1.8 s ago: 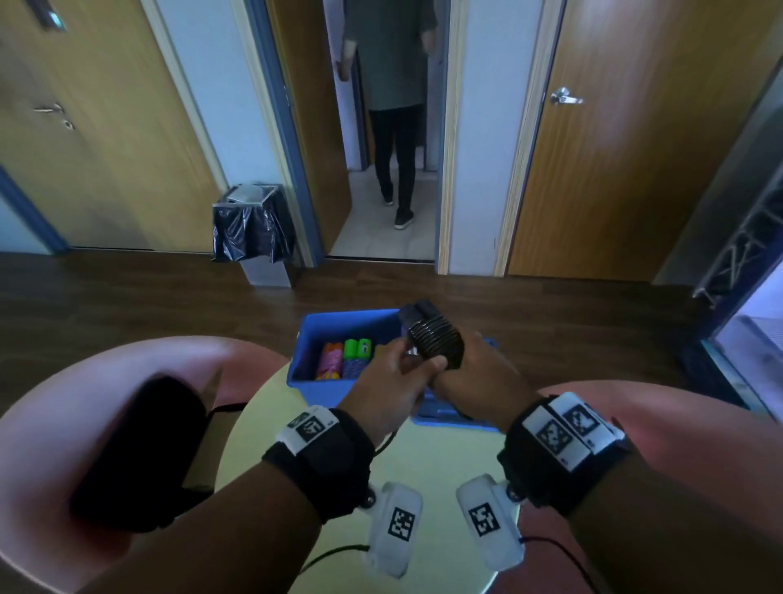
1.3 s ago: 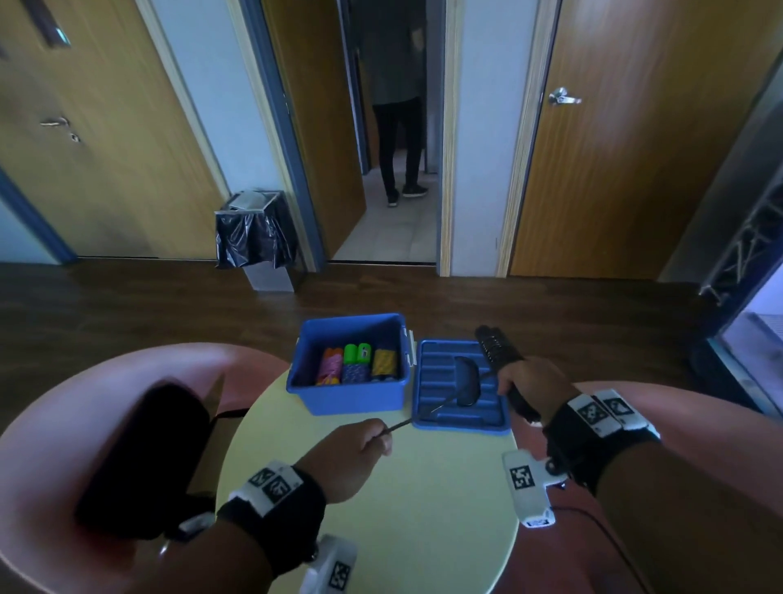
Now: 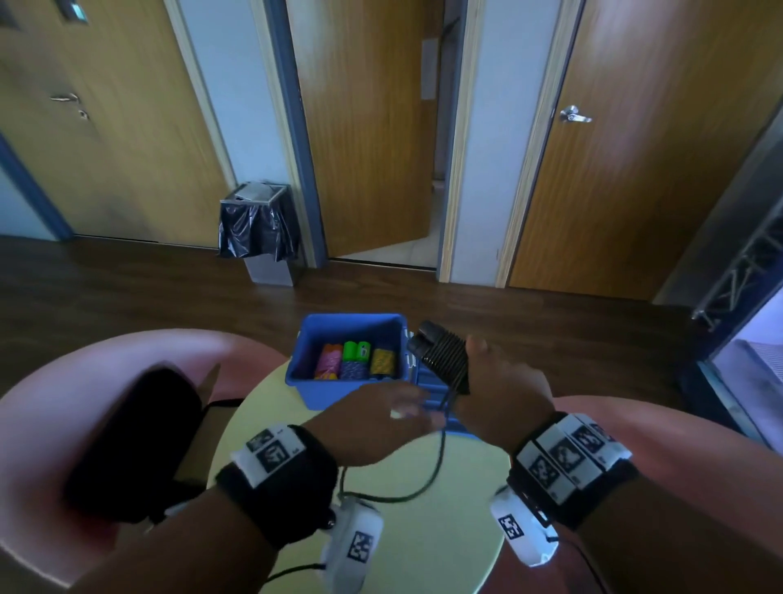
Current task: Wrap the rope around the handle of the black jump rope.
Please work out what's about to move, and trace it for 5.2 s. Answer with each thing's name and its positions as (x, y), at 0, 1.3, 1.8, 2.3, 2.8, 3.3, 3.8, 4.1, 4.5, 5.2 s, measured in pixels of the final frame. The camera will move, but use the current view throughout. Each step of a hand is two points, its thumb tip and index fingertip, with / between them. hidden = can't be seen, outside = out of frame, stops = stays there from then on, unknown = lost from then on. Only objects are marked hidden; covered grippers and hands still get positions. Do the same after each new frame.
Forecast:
black jump rope: (450, 367) (427, 369) (326, 361) (267, 338) (236, 340) (282, 342) (325, 352) (361, 362) (317, 358) (255, 336)
left hand: (445, 420)/(431, 392) (404, 385)/(381, 418) (309, 365)/(310, 368) (274, 334)/(270, 325) (260, 319)/(255, 320) (231, 370)/(229, 366) (195, 370)/(192, 366) (176, 365)/(172, 361) (207, 362)/(206, 358) (233, 339)/(226, 367)
right hand: (461, 390)/(469, 356) (427, 400)/(439, 369) (313, 393)/(315, 371) (242, 360)/(236, 362) (222, 318)/(236, 338) (287, 328)/(278, 344) (340, 338)/(334, 351) (361, 349)/(353, 350) (321, 347)/(331, 369) (258, 318)/(242, 330)

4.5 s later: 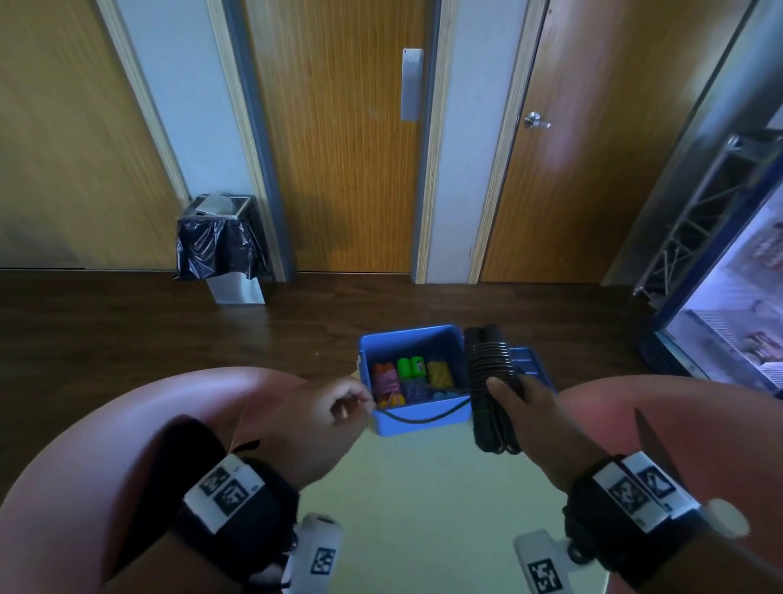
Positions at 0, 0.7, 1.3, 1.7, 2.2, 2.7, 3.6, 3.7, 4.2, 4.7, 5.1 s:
black jump rope: (492, 387) (448, 375) (438, 416) (434, 381) (406, 383) (413, 399) (417, 429) (417, 432) (427, 437) (438, 446) (454, 466)
left hand: (367, 410)/(368, 406) (423, 381)/(410, 412) (453, 453)/(452, 388) (437, 405)/(422, 381) (416, 378)/(400, 380) (419, 390)/(422, 386) (437, 408)/(436, 399) (440, 416)/(438, 405) (444, 416)/(446, 400) (453, 425)/(454, 409) (468, 444)/(478, 422)
right hand: (484, 374)/(484, 395) (455, 355)/(430, 370) (432, 427)/(437, 427) (456, 377)/(449, 392) (435, 375)/(447, 383) (432, 395)/(433, 349) (446, 411)/(443, 401) (451, 412)/(449, 409) (469, 401)/(467, 413) (473, 401)/(488, 400) (528, 427)/(534, 430)

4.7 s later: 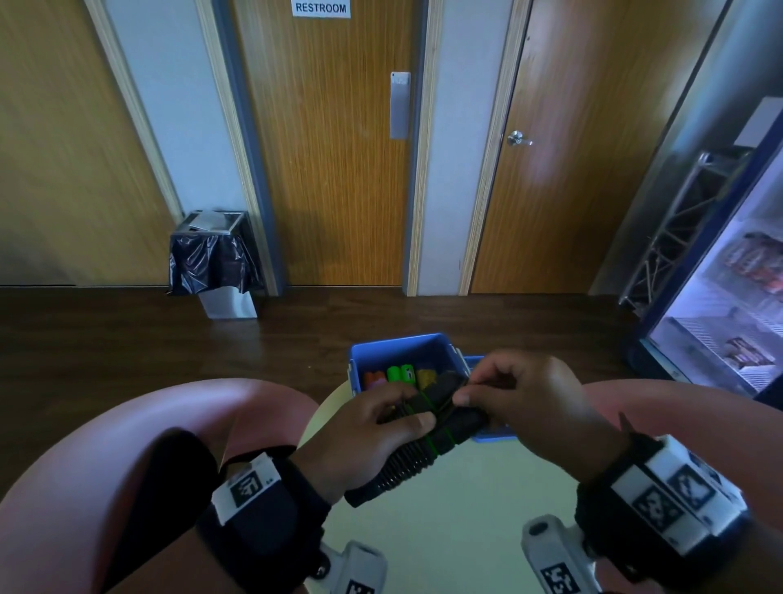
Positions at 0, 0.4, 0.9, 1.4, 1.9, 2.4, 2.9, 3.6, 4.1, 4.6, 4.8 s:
black jump rope: (420, 438) (434, 454) (478, 409) (584, 408) (635, 421) (620, 389) (563, 378) (557, 368) (535, 370) (530, 364) (528, 365)
left hand: (434, 418)/(435, 404) (446, 435)/(457, 416) (489, 389)/(488, 390) (593, 393)/(571, 386) (656, 392)/(613, 388) (601, 349)/(630, 383) (555, 341)/(566, 351) (532, 330)/(578, 352) (515, 338)/(544, 360) (513, 337)/(529, 350) (506, 338)/(518, 349)
right hand: (452, 396)/(465, 394) (497, 414)/(505, 420) (530, 362)/(543, 391) (625, 350)/(633, 389) (679, 351)/(649, 371) (657, 396)/(640, 360) (606, 369)/(565, 389) (588, 452)/(548, 358) (568, 441)/(536, 385) (568, 428)/(550, 398) (572, 429)/(557, 407)

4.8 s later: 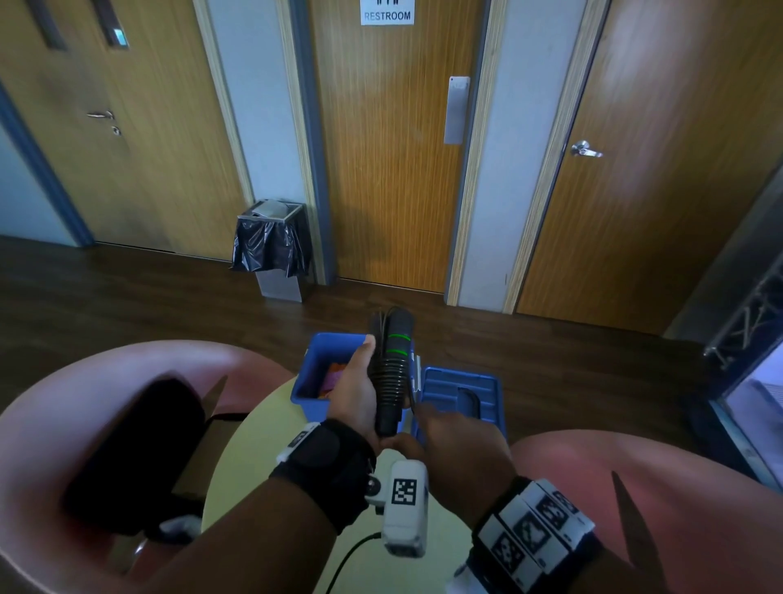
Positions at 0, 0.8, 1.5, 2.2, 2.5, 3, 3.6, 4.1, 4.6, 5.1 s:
black jump rope: (391, 371) (379, 373) (243, 352) (189, 321) (192, 321) (187, 343) (146, 363) (170, 369) (203, 360) (205, 355)
left hand: (376, 339)/(406, 356) (379, 340)/(399, 349) (263, 347)/(264, 340) (204, 323)/(207, 310) (208, 331)/(211, 311) (197, 371)/(203, 307) (145, 350)/(211, 358) (152, 342)/(214, 365) (201, 393)/(206, 356) (209, 383)/(209, 361)
right hand: (384, 442)/(418, 423) (410, 410)/(395, 432) (273, 397)/(293, 413) (211, 337)/(232, 374) (212, 339)/(234, 366) (198, 361)/(223, 391) (145, 367)/(166, 363) (211, 338)/(227, 285) (236, 330)/(233, 330) (241, 336)/(232, 342)

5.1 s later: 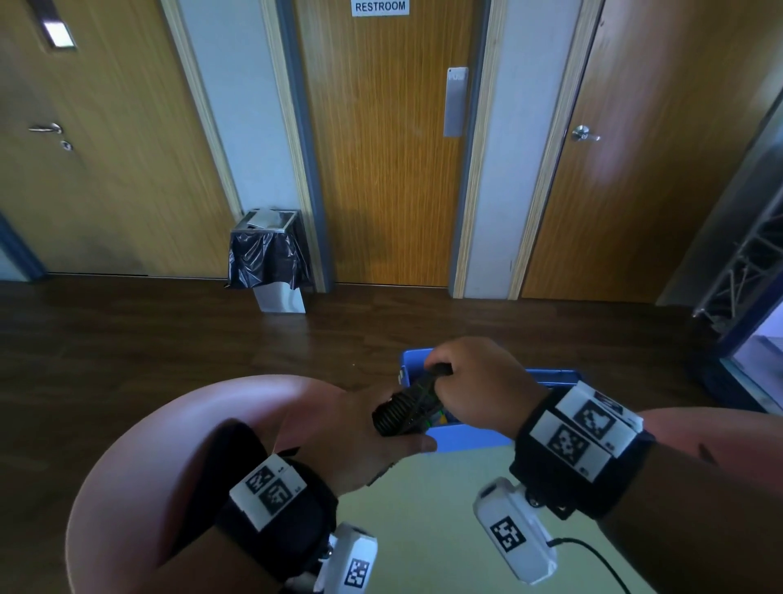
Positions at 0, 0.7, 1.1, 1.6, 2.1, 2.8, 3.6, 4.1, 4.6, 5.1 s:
black jump rope: (410, 408) (354, 391) (377, 362) (428, 370) (504, 402) (620, 406) (645, 407) (589, 425) (633, 429) (645, 447)
left hand: (437, 440)/(417, 414) (366, 374)/(378, 376) (409, 379)/(367, 336) (432, 352)/(458, 360) (529, 375)/(532, 395) (666, 416)/(619, 383) (714, 440)/(658, 385) (609, 466)/(587, 442) (721, 462)/(657, 413) (694, 490)/(640, 425)
right hand: (445, 380)/(432, 388) (415, 396)/(382, 374) (388, 427)/(408, 445) (472, 380)/(462, 409) (549, 447)/(555, 445) (664, 499)/(717, 510) (678, 493)/(683, 501) (683, 421)/(714, 426) (647, 454)/(650, 466) (656, 468)/(615, 468)

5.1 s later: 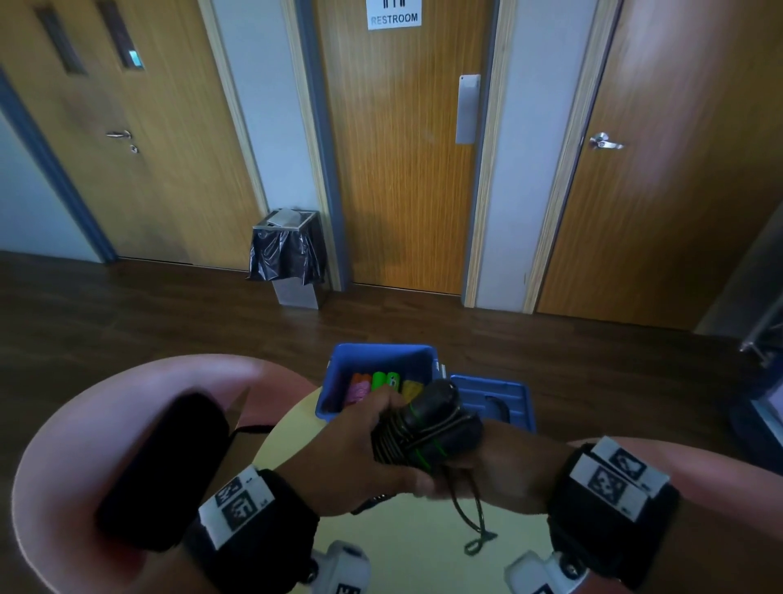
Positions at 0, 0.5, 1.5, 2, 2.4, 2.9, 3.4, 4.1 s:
black jump rope: (418, 438) (344, 424) (216, 366) (195, 383) (207, 387) (218, 390) (275, 387) (382, 418)
left hand: (431, 481)/(418, 417) (357, 453)/(361, 407) (227, 388)/(217, 369) (211, 379)/(219, 390) (218, 353)/(229, 396) (217, 352)/(239, 390) (267, 344)/(296, 385) (376, 368)/(413, 420)
right hand: (420, 459)/(402, 458) (367, 397)/(393, 428) (229, 368)/(264, 391) (225, 388)/(217, 419) (195, 401)/(200, 432) (241, 384)/(244, 401) (301, 386)/(296, 408) (384, 400)/(409, 374)

